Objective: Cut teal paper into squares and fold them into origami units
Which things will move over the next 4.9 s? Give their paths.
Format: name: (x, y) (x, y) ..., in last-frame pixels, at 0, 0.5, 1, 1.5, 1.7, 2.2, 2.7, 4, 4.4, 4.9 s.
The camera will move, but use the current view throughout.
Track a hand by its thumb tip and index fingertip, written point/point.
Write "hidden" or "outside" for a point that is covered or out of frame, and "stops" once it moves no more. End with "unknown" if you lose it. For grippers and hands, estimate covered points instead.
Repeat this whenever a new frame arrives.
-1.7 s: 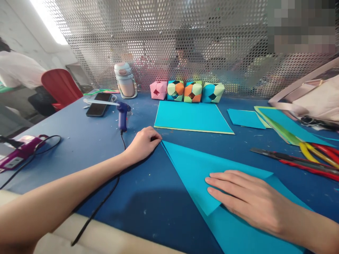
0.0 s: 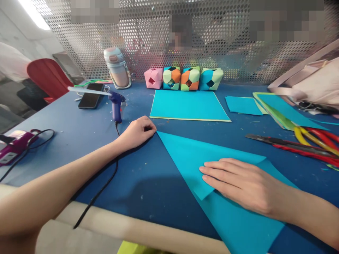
folded teal paper sheet: (225, 182) (228, 183) (227, 185) (227, 186) (227, 186) (230, 190) (227, 189) (226, 190) (224, 187) (225, 191)
left hand: (154, 130)/(155, 134) (155, 130)/(155, 133) (156, 130)/(156, 132) (157, 130)/(155, 132) (156, 130)/(156, 132) (196, 201)/(203, 167) (198, 203)/(195, 159) (182, 164)/(180, 148) (204, 247)/(204, 195) outside/(202, 193)
right hand: (222, 186)/(202, 181) (219, 187)/(205, 183) (216, 190)/(206, 184) (217, 201)/(206, 186) (220, 219)/(205, 185) (218, 221)/(202, 185) (218, 218)/(202, 185) (216, 219)/(200, 185) (216, 188)/(197, 178) (168, 165)/(163, 144)

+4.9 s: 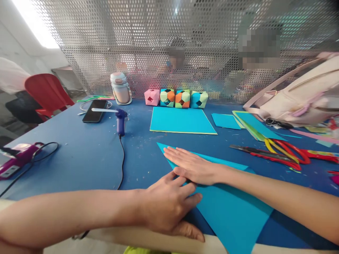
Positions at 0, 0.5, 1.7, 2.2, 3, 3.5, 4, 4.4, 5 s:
folded teal paper sheet: (218, 192) (216, 191) (219, 191) (214, 186) (219, 186) (220, 185) (217, 168) (211, 130) (191, 103)
left hand: (208, 253)/(200, 198) (202, 246)/(202, 197) (203, 249)/(201, 197) (201, 242)/(202, 196) (198, 220)/(200, 196) (199, 223)/(198, 195) (189, 195)/(187, 192) (169, 155)/(167, 155) (149, 129)/(147, 123)
right hand: (171, 172)/(164, 155) (201, 173)/(193, 150) (162, 167)/(154, 146) (227, 175)/(214, 152) (250, 171)/(235, 153) (275, 167)/(258, 164) (314, 157)/(283, 151) (285, 128)/(277, 114) (276, 93)/(239, 77)

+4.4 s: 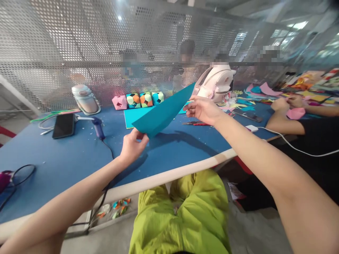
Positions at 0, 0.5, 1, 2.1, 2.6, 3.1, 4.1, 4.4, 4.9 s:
folded teal paper sheet: (163, 114) (148, 102) (149, 131) (171, 97) (156, 114) (158, 117) (162, 131) (159, 128) (160, 129)
left hand: (145, 136)/(145, 137) (129, 120)/(127, 118) (137, 133)/(134, 132) (164, 131)/(169, 125) (137, 106)/(125, 81) (137, 115)/(139, 111) (143, 148)/(148, 144) (143, 138)/(137, 145) (144, 138)/(137, 144)
right hand: (189, 106)/(186, 101) (173, 93)/(165, 87) (164, 121)/(165, 121) unknown

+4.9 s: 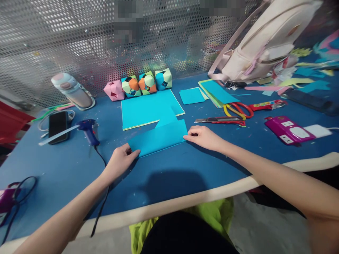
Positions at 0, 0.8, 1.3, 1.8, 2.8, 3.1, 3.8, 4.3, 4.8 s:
left hand: (140, 149)/(131, 157) (139, 150)/(134, 153) (140, 150)/(135, 152) (138, 153)/(135, 152) (138, 153)/(136, 150) (138, 153)/(136, 149) (138, 152)/(138, 145) (139, 155)/(142, 150) (140, 157)/(153, 152)

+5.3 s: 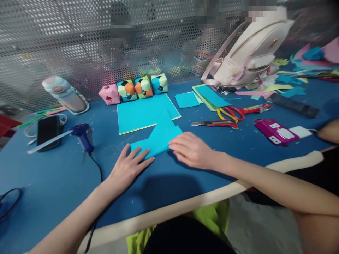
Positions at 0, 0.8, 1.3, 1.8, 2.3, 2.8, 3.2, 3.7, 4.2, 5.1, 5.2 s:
left hand: (140, 163)/(153, 159) (136, 161)/(144, 158) (133, 159)/(139, 157) (143, 164)/(150, 159) (141, 164)/(150, 157) (145, 164)/(153, 155) (153, 168)/(154, 156) (151, 171)/(144, 161) (158, 177)/(157, 160) (154, 175)/(150, 164) (153, 173)/(150, 164)
right hand: (176, 152)/(170, 147) (162, 175)/(155, 154) (163, 173)/(155, 155) (162, 174)/(155, 154) (162, 175)/(155, 154) (161, 176)/(155, 154) (165, 177)/(160, 151) (183, 167)/(181, 142) (156, 185)/(152, 155) (157, 128)/(159, 115) (160, 124)/(162, 112)

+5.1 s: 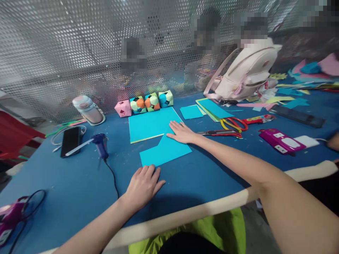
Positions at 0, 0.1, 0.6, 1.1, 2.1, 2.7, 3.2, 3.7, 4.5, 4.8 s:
left hand: (164, 181)/(160, 171) (163, 179)/(159, 170) (162, 180)/(160, 169) (159, 178)/(160, 170) (157, 174)/(159, 170) unknown
right hand: (165, 137)/(167, 126) (168, 134)/(170, 123) (167, 136)/(167, 125) (167, 135)/(167, 125) (169, 137)/(168, 127) (168, 137)/(168, 127) (167, 134)/(167, 125) (158, 156)/(155, 144) (161, 153)/(158, 140) (169, 132)/(165, 123)

